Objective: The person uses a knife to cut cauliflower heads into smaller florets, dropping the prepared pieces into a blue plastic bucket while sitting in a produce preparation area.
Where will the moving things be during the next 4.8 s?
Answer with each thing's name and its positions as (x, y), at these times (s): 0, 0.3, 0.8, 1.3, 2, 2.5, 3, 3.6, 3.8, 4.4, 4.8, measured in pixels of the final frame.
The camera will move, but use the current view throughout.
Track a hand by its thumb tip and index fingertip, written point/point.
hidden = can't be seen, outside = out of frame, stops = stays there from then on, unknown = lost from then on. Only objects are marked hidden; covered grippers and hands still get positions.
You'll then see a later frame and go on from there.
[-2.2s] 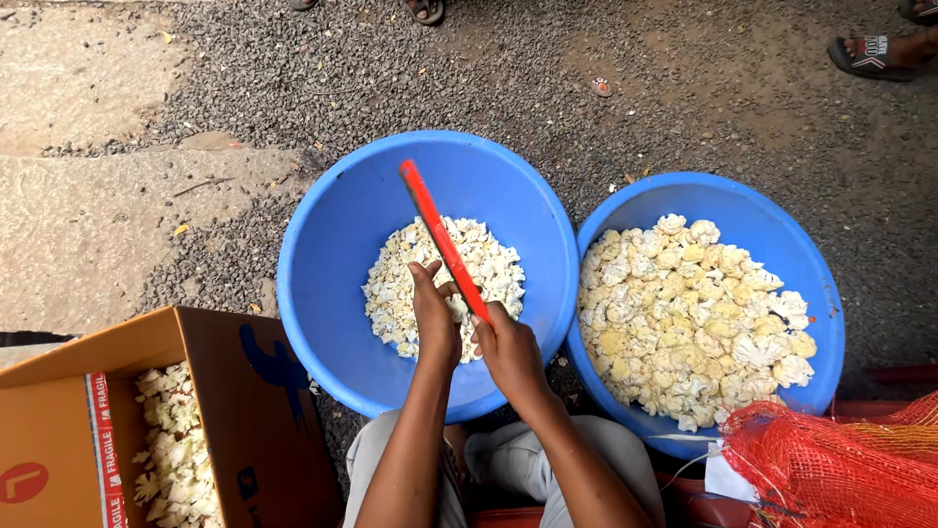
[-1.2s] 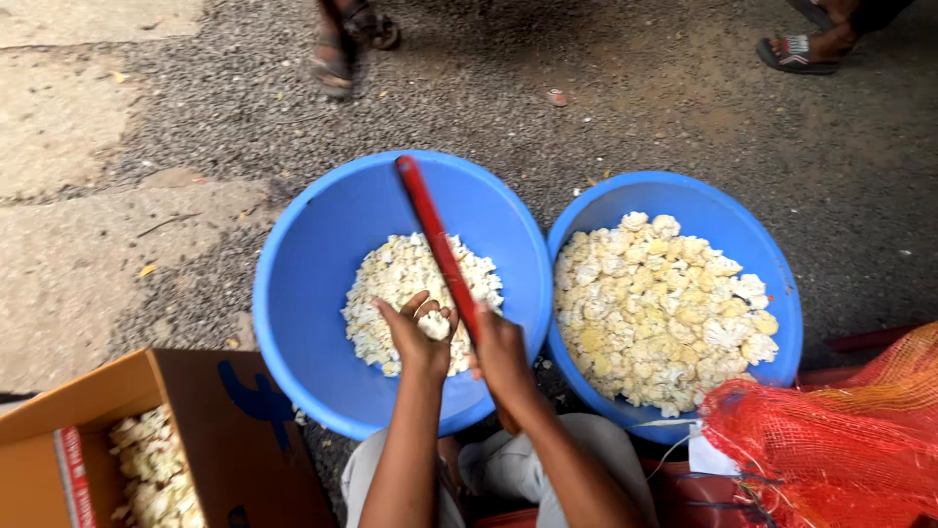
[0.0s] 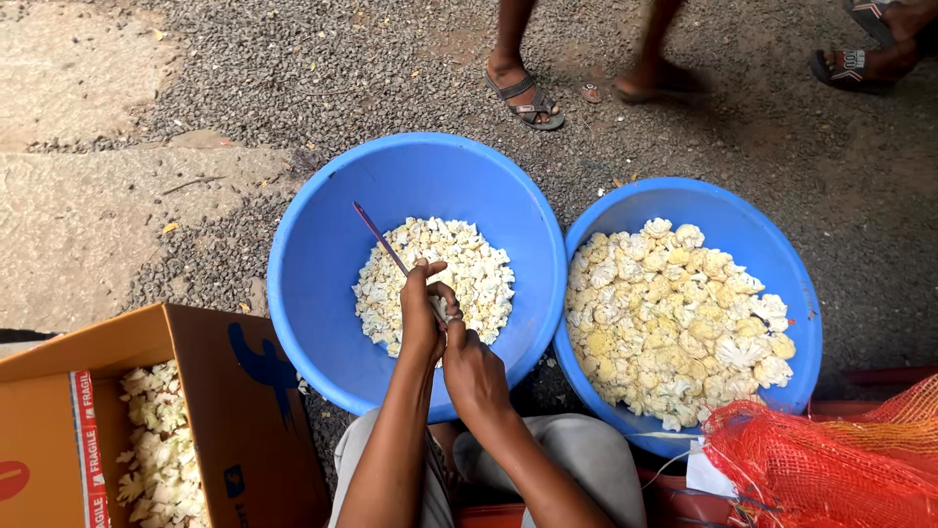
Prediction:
long red-bladed knife with wooden handle: (425, 293) (434, 311) (477, 275) (438, 278) (488, 279) (550, 254) (552, 289) (520, 254) (525, 265) (645, 249) (523, 262)
small white cauliflower floret: (440, 308) (444, 305) (458, 302) (450, 292) (447, 294) hidden hidden hidden hidden hidden hidden
white cauliflower floret with stalk: hidden hidden hidden hidden hidden hidden hidden (565, 322) (547, 337) (507, 303) (503, 291)
left hand: (423, 263)/(446, 266) (405, 270)/(440, 275) (420, 271)/(465, 284) (419, 268)/(438, 277) (414, 268)/(454, 267) (533, 361)/(530, 370) (547, 361)/(549, 354) (543, 321)/(540, 293) (542, 315)/(556, 304) (501, 275)/(502, 273) (484, 258)/(514, 269)
right hand: (452, 346)/(460, 334) (463, 338)/(468, 300) (478, 313)/(480, 294) (466, 339)/(477, 311) (489, 315)/(495, 306) (540, 299)/(540, 293) (594, 321)/(609, 303) (577, 327)/(574, 327) (561, 349)/(557, 333) (586, 311)/(581, 298) (500, 304)/(533, 306)

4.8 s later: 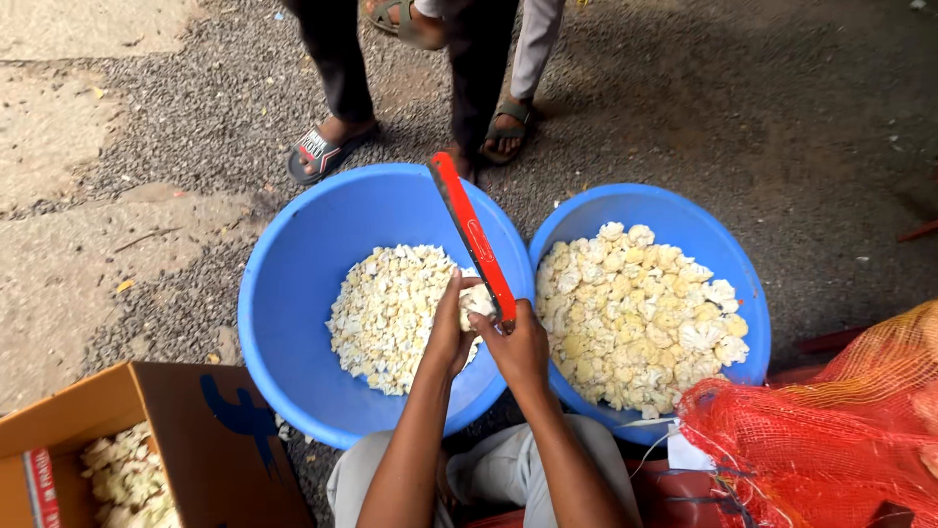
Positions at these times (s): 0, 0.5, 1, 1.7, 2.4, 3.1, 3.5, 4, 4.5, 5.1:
long red-bladed knife with wooden handle: (491, 274) (492, 285) (464, 297) (476, 311) (525, 266) (520, 269) (432, 330) (282, 435) (375, 354) (451, 288)
white cauliflower floret with stalk: (475, 304) (478, 303) (476, 311) (472, 321) (474, 320) (497, 319) (490, 305) (485, 295) (455, 303) (441, 297)
left hand: (453, 274)/(483, 282) (458, 279)/(484, 293) (452, 290)/(482, 306) (454, 284)/(484, 304) (455, 281)/(481, 300) (491, 291)/(509, 306) (473, 285)/(490, 284) (464, 283)/(477, 271) (425, 266)/(450, 279) (456, 280)/(452, 274)
right hand: (473, 317)/(504, 315) (478, 310)/(496, 329) (473, 314)/(469, 348) (482, 319)/(475, 354) (519, 300)/(511, 317) (534, 299)/(515, 332) (350, 435)/(351, 453) (327, 496)/(335, 498) (359, 422)/(349, 388) (464, 362)/(490, 312)

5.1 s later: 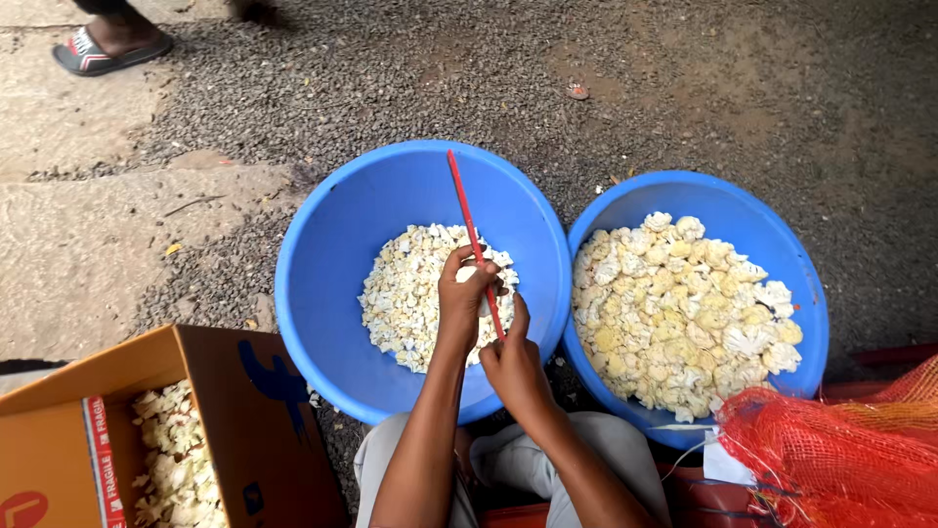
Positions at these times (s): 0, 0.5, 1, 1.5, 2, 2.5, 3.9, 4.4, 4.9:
long red-bladed knife with wooden handle: (482, 268) (462, 279) (542, 238) (533, 256) (498, 254) (521, 252) (513, 260) (520, 247) (528, 259)
white cauliflower floret with stalk: (472, 277) (482, 292) (507, 289) (513, 295) (501, 286) (499, 282) (471, 303) (503, 286) (489, 282)
left hand: (488, 261)/(484, 254) (464, 266)/(474, 264) (496, 272)/(492, 278) (494, 286)/(509, 280) (487, 283)/(497, 276) (480, 276)/(494, 261) (451, 271)/(467, 272) (481, 274)/(493, 279) (464, 266)/(495, 277)
right hand: (491, 345)/(521, 296) (494, 335)/(514, 284) (522, 297)/(528, 283) (523, 300)/(536, 285) (503, 311)/(521, 280) (511, 309)/(530, 268) (492, 306)/(516, 290) (516, 305)/(535, 271) (516, 311)/(535, 279)

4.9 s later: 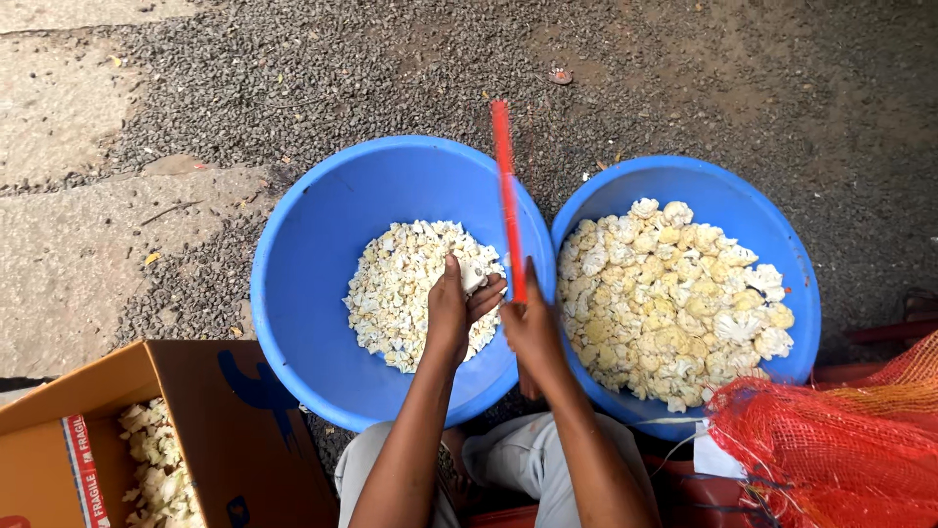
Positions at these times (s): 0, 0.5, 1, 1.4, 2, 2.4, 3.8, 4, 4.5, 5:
long red-bladed knife with wooden handle: (514, 249) (528, 247) (487, 255) (492, 259) (504, 256) (455, 270) (544, 224) (558, 236) (541, 247) (508, 237)
white cauliflower floret with stalk: (475, 274) (466, 275) (486, 288) (465, 279) (456, 283) (458, 286) hidden hidden hidden hidden
left hand: (448, 260)/(481, 270) (444, 258)/(477, 276) (473, 269)/(482, 292) (435, 259)/(471, 276) (433, 259)/(463, 274) (429, 258)/(471, 282) (500, 298)/(520, 296) (557, 343)/(553, 343) (554, 322)/(557, 315) (533, 310)/(536, 294)
right hand: (504, 303)/(523, 269) (505, 293)/(508, 271) (485, 306)/(498, 285) (493, 315)/(502, 271) (489, 306)/(489, 285) (473, 329)/(486, 272) (519, 276)/(524, 254) (598, 265)/(613, 239) (563, 272)/(568, 249) (567, 271)/(587, 261)

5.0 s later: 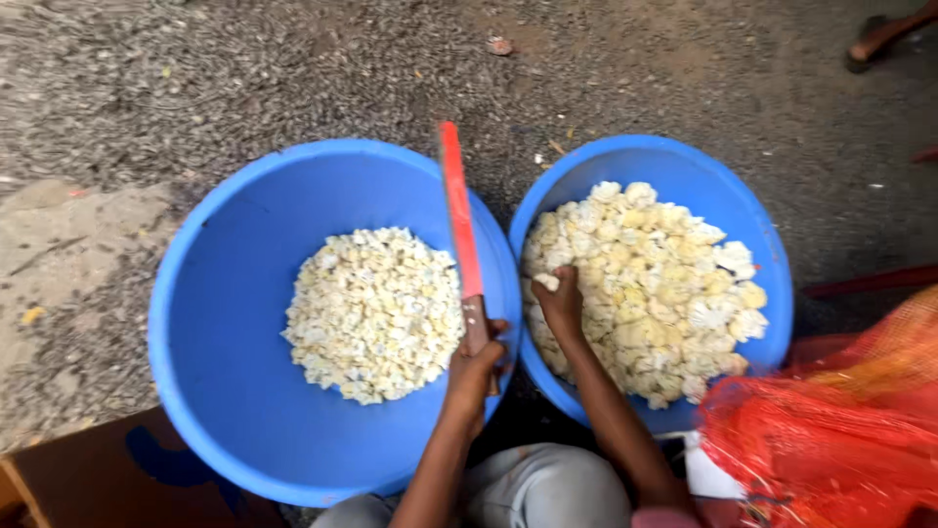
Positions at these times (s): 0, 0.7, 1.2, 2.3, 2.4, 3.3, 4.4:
long red-bladed knife with wooden handle: (467, 261) (476, 269) (468, 267) (559, 242) (526, 252) (478, 266) (470, 275)
handful of cauliflower florets: (547, 282) (509, 370) (502, 366) (451, 308) (446, 311) (454, 323) (420, 353)
left hand: (502, 345)/(504, 323) (505, 355)/(513, 344) (493, 339)/(499, 318) (440, 282)/(454, 278) (430, 286)/(452, 286) (453, 304)/(463, 288) (374, 310)/(440, 303)
right hand: (534, 284)/(553, 271) (568, 280)/(588, 243) (577, 269)/(595, 262) (541, 308)/(540, 286) (523, 298)/(516, 293) (471, 315)/(497, 312) (504, 305)/(484, 351)

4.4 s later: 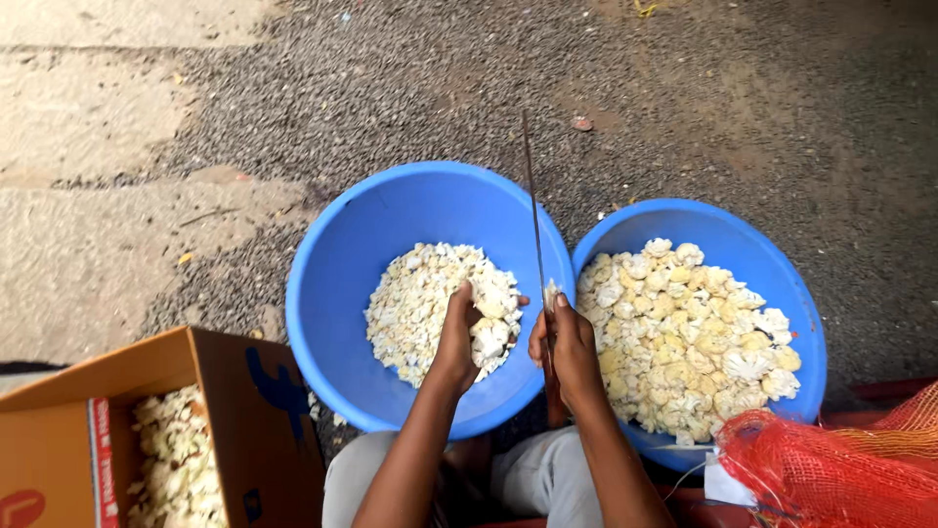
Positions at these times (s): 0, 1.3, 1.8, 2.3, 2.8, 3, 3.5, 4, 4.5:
long red-bladed knife with wooden handle: (541, 271) (491, 292) (486, 297) (485, 312) (489, 312) (491, 302) (540, 271) (553, 261) (525, 270)
handful of cauliflower florets: (491, 326) (496, 325) (490, 334) (484, 343) (482, 343) (482, 342) (495, 337) (501, 330) (486, 345)
left hand: (465, 285)/(512, 292) (508, 296)/(509, 300) (503, 306)/(504, 316) (484, 303)/(490, 320) (486, 300)/(492, 318) (491, 291)/(492, 316) (499, 309)/(506, 309) stops
right hand: (564, 298)/(542, 332) (519, 349)/(534, 303) (505, 364)/(524, 308) (519, 349)/(513, 305) (525, 349)/(512, 303) (516, 341)/(512, 302) (515, 313)/(516, 315) (524, 308)/(526, 303) (519, 328)/(518, 318)

